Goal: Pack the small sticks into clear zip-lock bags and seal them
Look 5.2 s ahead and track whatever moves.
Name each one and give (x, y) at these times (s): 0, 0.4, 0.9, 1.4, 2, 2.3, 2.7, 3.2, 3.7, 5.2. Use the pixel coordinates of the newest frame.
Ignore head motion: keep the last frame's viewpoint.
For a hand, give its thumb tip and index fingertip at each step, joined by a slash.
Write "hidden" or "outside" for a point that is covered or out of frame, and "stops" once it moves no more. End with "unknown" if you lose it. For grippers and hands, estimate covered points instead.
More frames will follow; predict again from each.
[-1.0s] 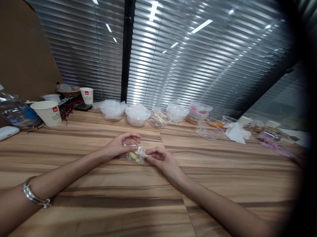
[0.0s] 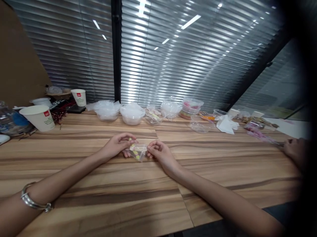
clear zip-lock bag: (138, 152) (141, 146) (141, 149) (140, 150) (141, 148) (141, 152) (142, 151) (142, 154) (132, 135) (135, 139)
yellow-green stick: (136, 153) (139, 145) (137, 149) (137, 150) (139, 148) (139, 152) (140, 151) (140, 154) (130, 135) (133, 139)
white and pink stick: (142, 149) (145, 144) (144, 148) (143, 149) (142, 148) (141, 151) (142, 150) (141, 152) (134, 133) (136, 138)
left hand: (135, 143)/(137, 139) (135, 148)/(138, 135) (135, 149)/(140, 138) (136, 151)/(141, 138) (135, 151)/(141, 137) (136, 152)/(143, 141) (136, 154)/(143, 140) (137, 157)/(145, 143) (129, 136)/(129, 127) (132, 140)/(132, 131)
right hand: (150, 147)/(151, 148) (154, 144)/(153, 142) (150, 149)/(151, 143) (148, 150)/(146, 146) (151, 146)/(150, 144) (150, 150)/(148, 147) (150, 148)/(150, 148) (148, 153)/(151, 155) (165, 134)/(156, 128) (155, 145)/(150, 140)

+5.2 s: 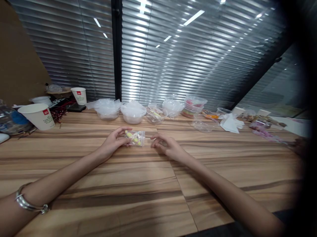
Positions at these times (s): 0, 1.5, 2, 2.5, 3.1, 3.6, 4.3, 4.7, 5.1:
clear zip-lock bag: (136, 138) (136, 139) (135, 138) (138, 144) (143, 152) (143, 153) (141, 154) (138, 148) (138, 147)
yellow-green stick: (133, 138) (134, 139) (134, 138) (138, 144) (142, 154) (142, 154) (141, 156) (137, 151) (138, 150)
white and pink stick: (137, 137) (136, 138) (136, 137) (137, 148) (144, 155) (144, 155) (143, 157) (139, 152) (140, 151)
left hand: (132, 139)/(133, 130) (133, 140)/(134, 131) (133, 140)/(130, 133) (136, 148)/(133, 143) (137, 153)/(137, 148) (137, 150)/(141, 147) (138, 150)/(145, 146) (135, 142)/(136, 136) (135, 140)/(136, 141)

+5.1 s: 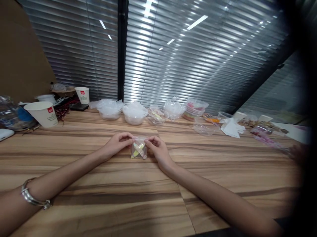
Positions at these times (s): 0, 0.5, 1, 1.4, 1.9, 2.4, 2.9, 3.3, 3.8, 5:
clear zip-lock bag: (139, 147) (139, 148) (139, 149) (138, 149) (136, 152) (135, 155) (134, 157) (134, 158) (139, 151) (141, 153)
yellow-green stick: (138, 150) (138, 151) (138, 152) (136, 151) (135, 154) (134, 156) (134, 158) (134, 159) (138, 154) (139, 155)
white and pink stick: (141, 151) (140, 151) (140, 153) (139, 152) (138, 156) (136, 158) (136, 159) (136, 160) (140, 155) (142, 157)
left hand: (136, 140)/(137, 141) (136, 141)/(136, 141) (135, 140)/(135, 141) (135, 141)/(135, 142) (138, 146)/(139, 146) (138, 147)/(138, 149) (139, 148)/(137, 151) (139, 148)/(137, 151) (137, 143)/(137, 145) (137, 145)/(135, 149)
right hand: (147, 140)/(147, 142) (146, 141)/(146, 142) (146, 142)/(147, 143) (145, 142)/(144, 144) (143, 145)/(142, 146) (141, 146)/(140, 146) (140, 147)/(140, 148) (140, 147)/(139, 148) (144, 144)/(144, 146) (143, 145)/(142, 146)

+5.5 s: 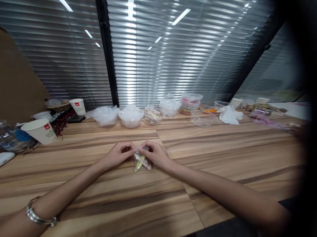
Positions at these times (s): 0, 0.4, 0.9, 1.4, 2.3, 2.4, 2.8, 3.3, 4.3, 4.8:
clear zip-lock bag: (142, 160) (142, 160) (142, 158) (143, 159) (140, 156) (139, 156) (138, 160) (140, 155) (139, 154) (136, 157)
yellow-green stick: (140, 163) (141, 163) (141, 161) (141, 161) (139, 158) (138, 158) (136, 161) (139, 158) (138, 156) (134, 158)
white and pink stick: (144, 163) (144, 163) (145, 161) (145, 161) (142, 159) (141, 159) (140, 162) (143, 158) (141, 157) (138, 160)
left hand: (137, 150)/(136, 154) (138, 150)/(137, 155) (137, 151)/(136, 155) (138, 149)/(137, 155) (136, 147)/(135, 151) (137, 148)/(136, 151) (137, 150)/(137, 152) (135, 146)/(134, 149) (134, 144)/(135, 146) (136, 148)/(136, 150)

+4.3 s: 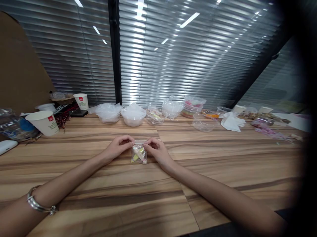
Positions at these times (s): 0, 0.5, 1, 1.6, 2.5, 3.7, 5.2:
clear zip-lock bag: (139, 153) (136, 155) (136, 161) (137, 152) (143, 134) (154, 117) hidden
yellow-green stick: (138, 155) (134, 157) (136, 161) (137, 154) (141, 134) hidden hidden
white and pink stick: (141, 156) (138, 159) (138, 163) (139, 156) (146, 134) hidden hidden
left hand: (135, 143)/(135, 144) (137, 147)/(136, 148) (139, 149)/(138, 151) (134, 141)/(134, 145) (130, 135)/(133, 135) (132, 139)/(134, 137) unknown
right hand: (145, 145)/(145, 147) (141, 147)/(142, 150) (141, 148)/(141, 150) (144, 142)/(145, 147) (156, 133)/(155, 134) (163, 115)/(163, 110) (150, 175)/(146, 175)

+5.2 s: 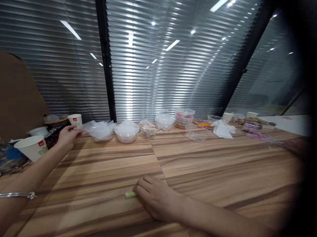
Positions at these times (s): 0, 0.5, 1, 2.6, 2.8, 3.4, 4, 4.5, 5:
clear zip-lock bag: hidden (128, 150) (137, 167) hidden (141, 164) (132, 170) (133, 174) (135, 180) (135, 178)
yellow-green stick: (132, 195) (147, 163) hidden (142, 150) (151, 152) (150, 155) (146, 160) (137, 172) (135, 179)
right hand: (144, 199)/(140, 199) (146, 161)/(142, 156) (142, 167)/(143, 171) (139, 164)/(132, 153) (150, 156)/(151, 144) (154, 154)/(153, 149) (151, 159)/(152, 156) (146, 164)/(148, 167) (145, 168)/(144, 169)

